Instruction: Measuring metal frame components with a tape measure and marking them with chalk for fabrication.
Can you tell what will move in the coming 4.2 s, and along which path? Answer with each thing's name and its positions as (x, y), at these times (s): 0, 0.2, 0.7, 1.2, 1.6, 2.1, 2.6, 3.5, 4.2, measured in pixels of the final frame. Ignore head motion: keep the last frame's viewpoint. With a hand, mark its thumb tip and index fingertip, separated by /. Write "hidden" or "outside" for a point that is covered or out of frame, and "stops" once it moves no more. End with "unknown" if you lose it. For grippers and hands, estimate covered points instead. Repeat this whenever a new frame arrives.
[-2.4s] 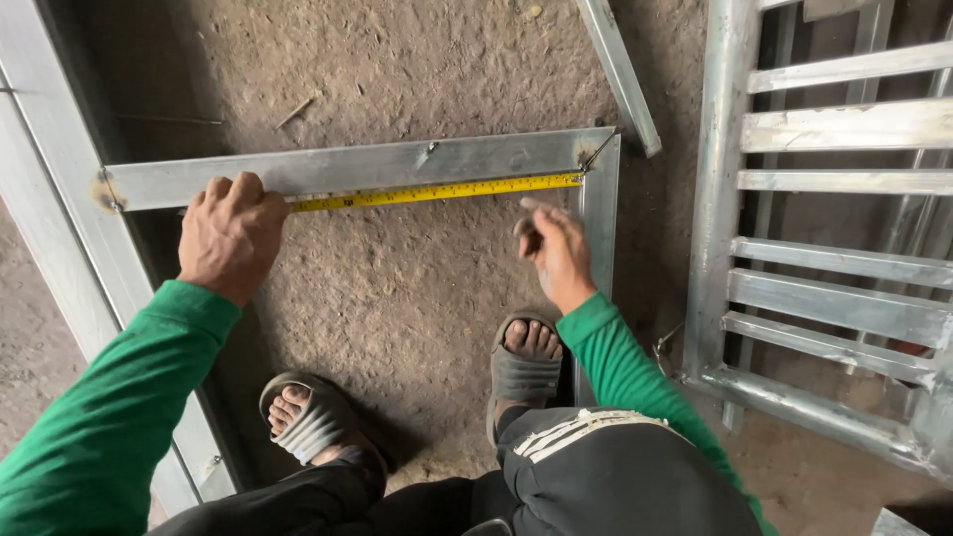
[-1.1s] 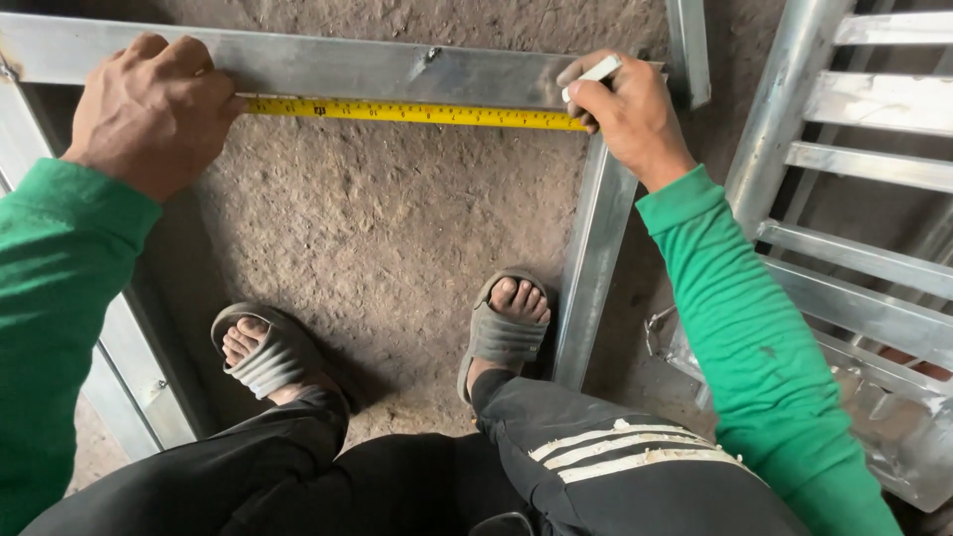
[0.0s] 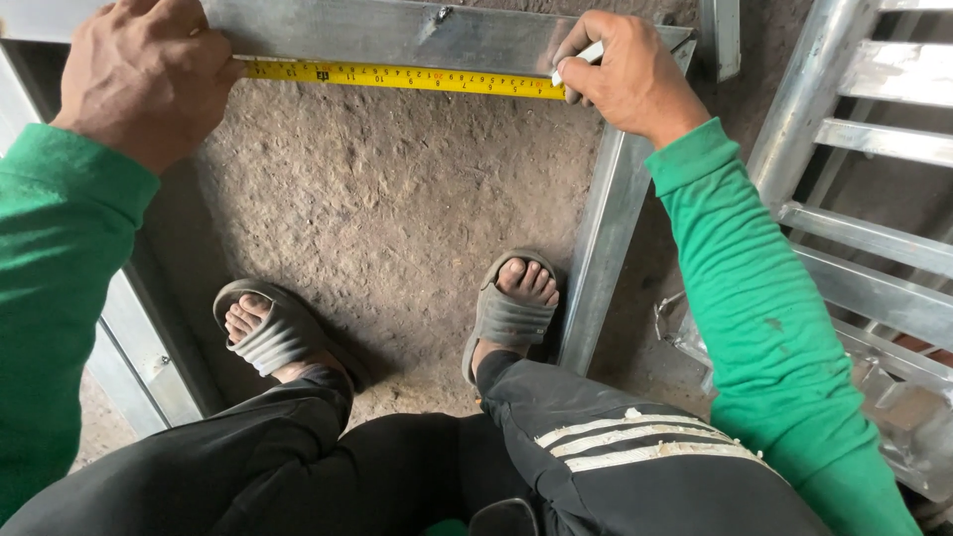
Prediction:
white chalk stick: (581, 60) (579, 58) (579, 56) (602, 30) (581, 57) (570, 51) (553, 58) stops
right hand: (564, 68)/(567, 71) (563, 66)/(563, 68) (561, 68)/(566, 67) (581, 31)/(587, 39) (562, 62)/(562, 66) (556, 46)/(560, 56) (538, 61)/(538, 66) (531, 61)/(529, 64) (533, 55)/(539, 67)

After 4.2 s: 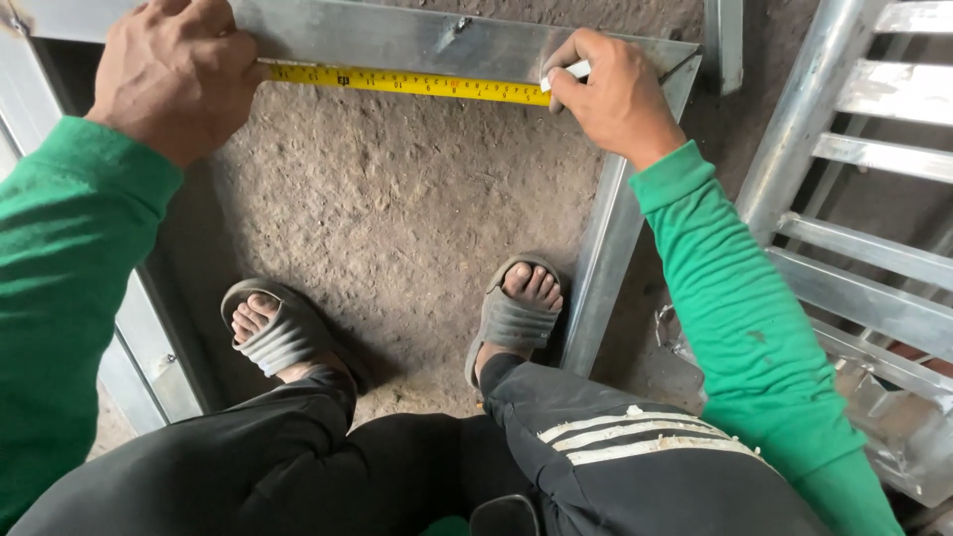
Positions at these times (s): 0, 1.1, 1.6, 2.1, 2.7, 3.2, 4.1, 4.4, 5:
white chalk stick: (569, 73) (637, 103) (600, 83) (520, 154) (492, 156) (495, 61) (471, 46) stops
left hand: (259, 58)/(236, 59) (262, 55)/(242, 51) (267, 52)/(242, 52) (266, 50)/(244, 50) (265, 52)/(243, 52) (258, 44)/(240, 55) (251, 40)/(245, 47) stops
right hand: (554, 68)/(559, 80) (634, 104)/(636, 87) (608, 87)/(611, 83) (515, 152)/(516, 94) (483, 156)/(484, 95) (476, 66)/(476, 62) (458, 51)/(456, 59) stops

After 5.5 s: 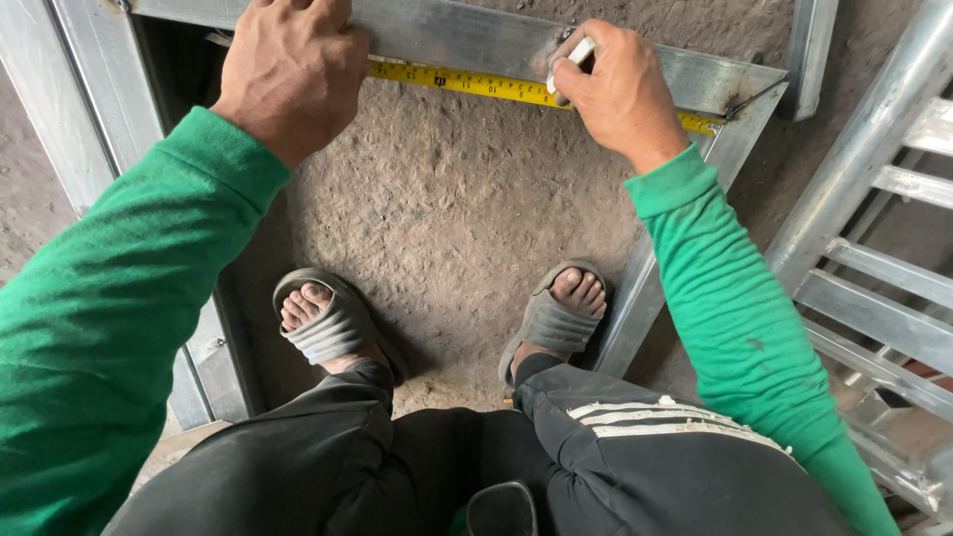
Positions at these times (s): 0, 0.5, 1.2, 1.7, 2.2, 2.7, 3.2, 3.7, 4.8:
yellow tape measure: (506, 89) (516, 91) (503, 89) (500, 87) (500, 88) (515, 87) (525, 103) (522, 102) (479, 92)
white chalk stick: (573, 58) (587, 22) (551, 64) (547, 60) (546, 59) (636, 36) (754, 6) hidden (631, 158)
left hand: (360, 35)/(344, 49) (362, 48)/(344, 52) (362, 39)/(346, 50) (359, 44)/(348, 50) (356, 46)/(344, 55) (357, 44)/(352, 40) (356, 56)/(345, 65) (358, 53)/(348, 54) (268, 31)/(253, 33)
right hand: (562, 61)/(559, 67) (572, 29)/(568, 27) (538, 63)/(532, 70) (538, 59)/(532, 68) (534, 57)/(529, 68) outside (722, 19)/(720, 8) (633, 146)/(620, 143) (664, 125)/(651, 124)

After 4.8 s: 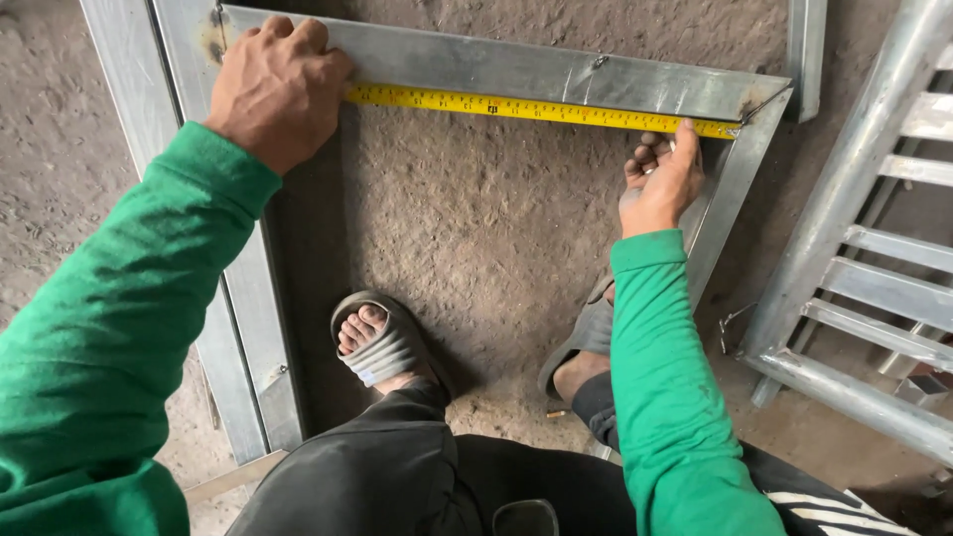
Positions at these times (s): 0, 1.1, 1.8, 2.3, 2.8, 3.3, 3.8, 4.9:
yellow tape measure: (524, 109) (510, 108) (507, 105) (502, 104) (481, 100) (473, 99) stops
white chalk stick: (660, 158) (557, 123) (560, 88) (528, 48) (507, 73) (500, 75) stops
right hand: (688, 125)/(674, 127) (535, 145)/(529, 126) (548, 93)/(549, 60) (517, 49)/(516, 42) (500, 74)/(495, 77) (494, 76)/(489, 81) stops

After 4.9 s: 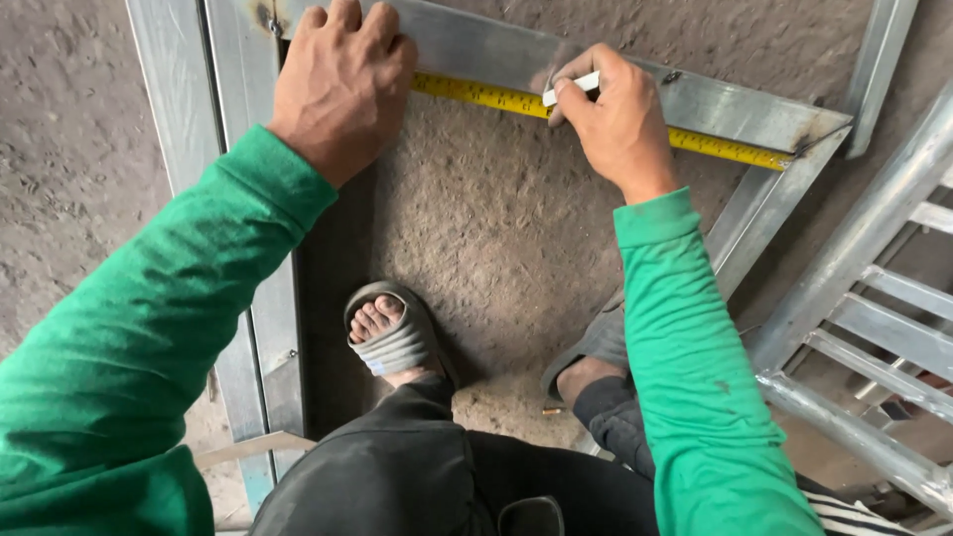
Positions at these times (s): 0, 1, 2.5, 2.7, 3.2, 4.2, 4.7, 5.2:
yellow tape measure: (542, 107) (562, 114) (514, 102) (515, 103) (546, 112) (564, 115) (578, 122) (578, 119)
white chalk stick: (573, 88) (578, 64) (544, 77) (544, 77) (556, 65) (615, 28) (527, 149) (639, 113)
right hand: (564, 86)/(561, 90) (574, 58)/(568, 53) (539, 82)/(533, 86) (536, 83)/(532, 86) (548, 66)/(544, 63) (612, 19)/(611, 7) (532, 158)/(524, 146) (618, 115)/(624, 103)

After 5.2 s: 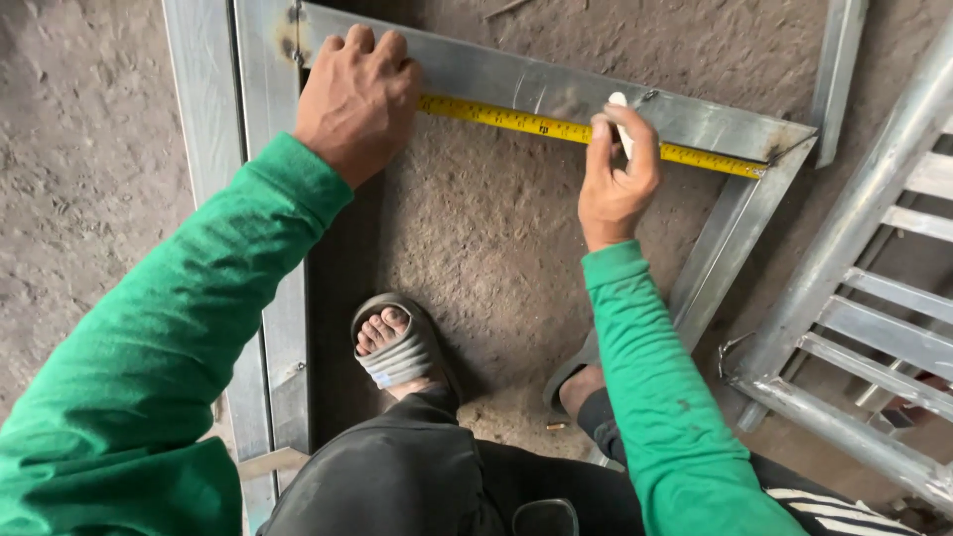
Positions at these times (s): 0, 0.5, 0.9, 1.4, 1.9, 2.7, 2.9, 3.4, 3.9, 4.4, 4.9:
yellow tape measure: (569, 131) (578, 137) (564, 135) (529, 124) (527, 125) (522, 122) (521, 122) (520, 123) (518, 123) (519, 122) (452, 108)
white chalk stick: (622, 122) (603, 160) (610, 159) (613, 161) (613, 161) (467, 201) (464, 196) (470, 183) (470, 173) (445, 166) (467, 99)
left hand: (404, 81)/(399, 83) (405, 87)/(397, 82) (387, 84)/(375, 78) (300, 72)/(269, 70) (290, 57)/(286, 64) (296, 50)/(283, 61) (300, 52)/(288, 55) (299, 47)/(284, 57) (297, 56)/(285, 62) stops
right hand: (604, 125)/(609, 114) (617, 147)/(605, 153) (616, 145)/(614, 149) (621, 147)/(617, 149) (620, 148)/(616, 152) (460, 207)/(453, 186) (458, 203)/(453, 181) (463, 186)/(489, 139) (463, 178)/(489, 121) (443, 172)/(458, 112) (464, 102)/(470, 66)

